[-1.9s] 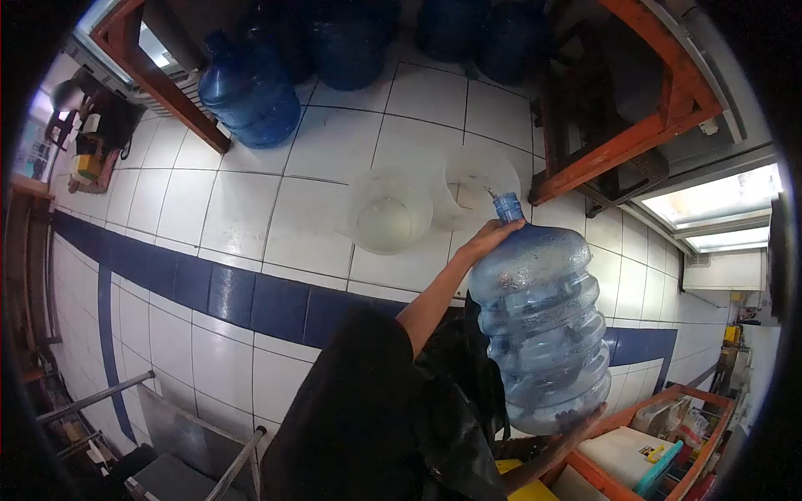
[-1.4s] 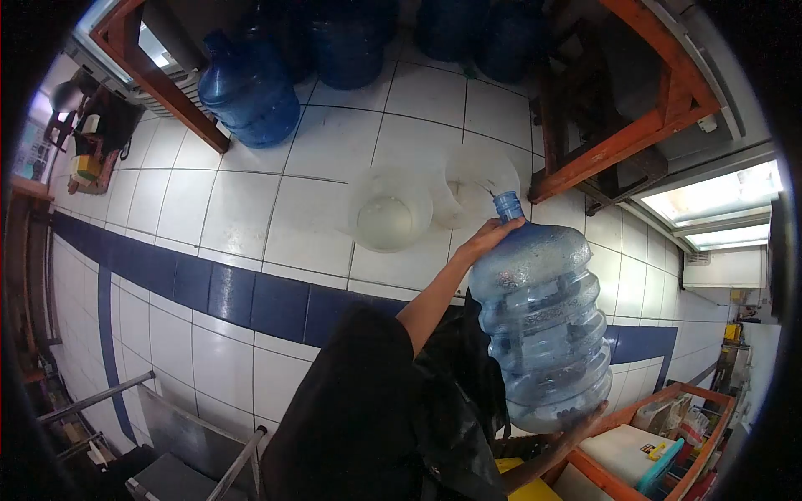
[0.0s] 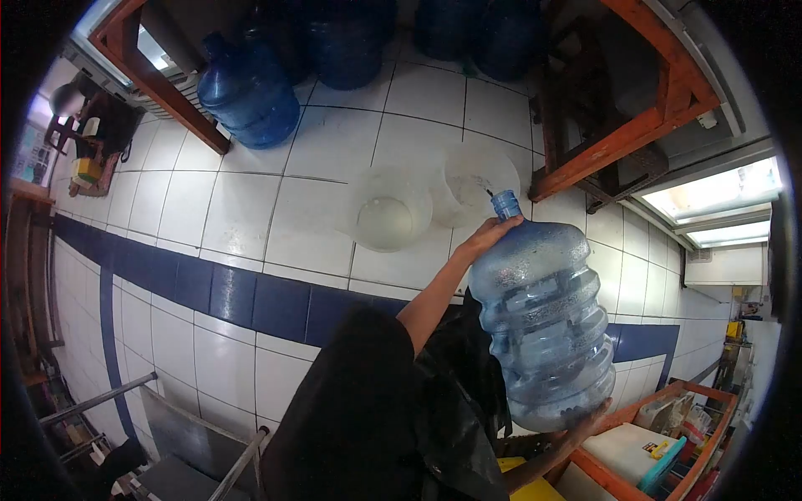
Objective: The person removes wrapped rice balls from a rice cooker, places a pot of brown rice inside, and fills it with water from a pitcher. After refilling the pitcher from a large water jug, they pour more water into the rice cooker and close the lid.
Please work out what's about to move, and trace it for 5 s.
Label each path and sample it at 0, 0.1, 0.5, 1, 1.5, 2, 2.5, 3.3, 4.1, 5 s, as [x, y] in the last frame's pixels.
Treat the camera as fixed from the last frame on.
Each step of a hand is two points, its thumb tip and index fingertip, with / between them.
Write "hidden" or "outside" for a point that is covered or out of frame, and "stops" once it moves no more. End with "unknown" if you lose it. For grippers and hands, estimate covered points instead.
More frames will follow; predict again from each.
large clear blue water jug: [544, 319] [544, 320] [544, 318] [544, 319] [544, 319] [535, 303] [518, 349] [532, 352] [552, 339] [552, 339]
wide translucent plastic pitcher: [388, 209] [388, 209] [388, 209] [388, 209] [388, 209] [388, 209] [388, 209] [388, 209] [388, 209] [273, 227]
left hand: [522, 214]/[516, 227] [522, 214]/[516, 227] [520, 214]/[516, 227] [518, 212]/[515, 228] [519, 212]/[516, 227] [542, 206]/[529, 210] [582, 392]/[594, 377] [586, 382]/[600, 358] [330, 222]/[320, 223] [207, 245]/[206, 274]
right hand: [608, 398]/[607, 392] [609, 398]/[606, 393] [609, 397]/[605, 392] [608, 397]/[608, 393] [610, 397]/[605, 393] [593, 389]/[587, 382] [564, 363]/[549, 352] [584, 369]/[595, 364] [404, 204]/[416, 183] [309, 148]/[312, 131]

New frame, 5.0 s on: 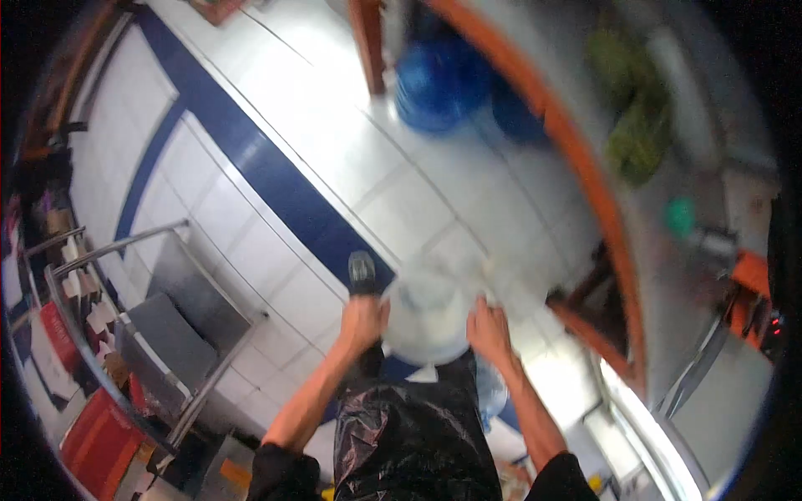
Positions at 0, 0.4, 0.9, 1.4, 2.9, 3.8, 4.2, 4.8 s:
wide translucent plastic pitcher: [427, 314] [96, 453] hidden hidden hidden hidden hidden hidden

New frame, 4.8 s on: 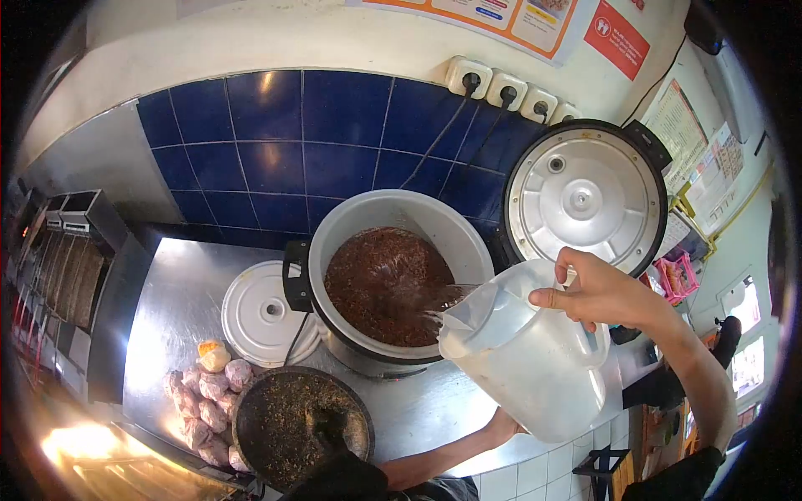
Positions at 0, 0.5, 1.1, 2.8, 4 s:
wide translucent plastic pitcher: [526, 353] [532, 337] [533, 317] hidden hidden
left hand: [530, 390]/[539, 385] [549, 370]/[563, 364] [557, 350]/[582, 351] unknown
right hand: [535, 296]/[565, 284] [501, 288]/[539, 265] [451, 278]/[498, 258] unknown

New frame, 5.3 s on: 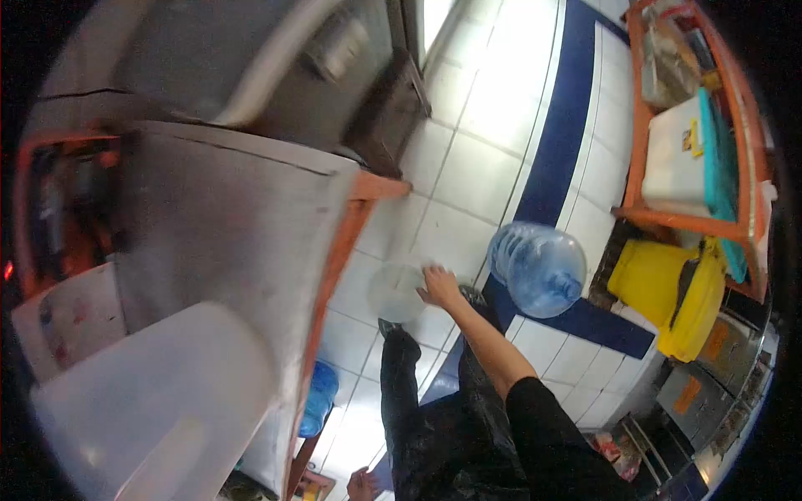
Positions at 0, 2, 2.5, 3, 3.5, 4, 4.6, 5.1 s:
tall translucent plastic pitcher: [399, 292] hidden hidden outside outside hidden hidden hidden

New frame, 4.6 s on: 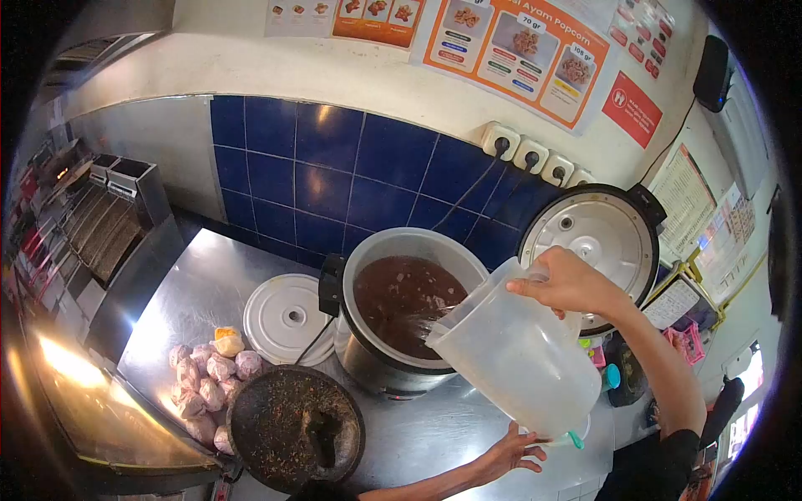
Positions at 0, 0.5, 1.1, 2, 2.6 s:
tall translucent plastic pitcher: [519, 353] [546, 351] [543, 341] [570, 362] [557, 444]
left hand: [531, 429]/[531, 413] [557, 419]/[574, 415] [486, 422]/[496, 419] [451, 296]/[458, 287] [670, 281]/[683, 252]
right hand: [513, 286]/[545, 291] [509, 287]/[543, 286] [515, 267]/[548, 272] [593, 352]/[599, 349] [564, 467]/[560, 470]

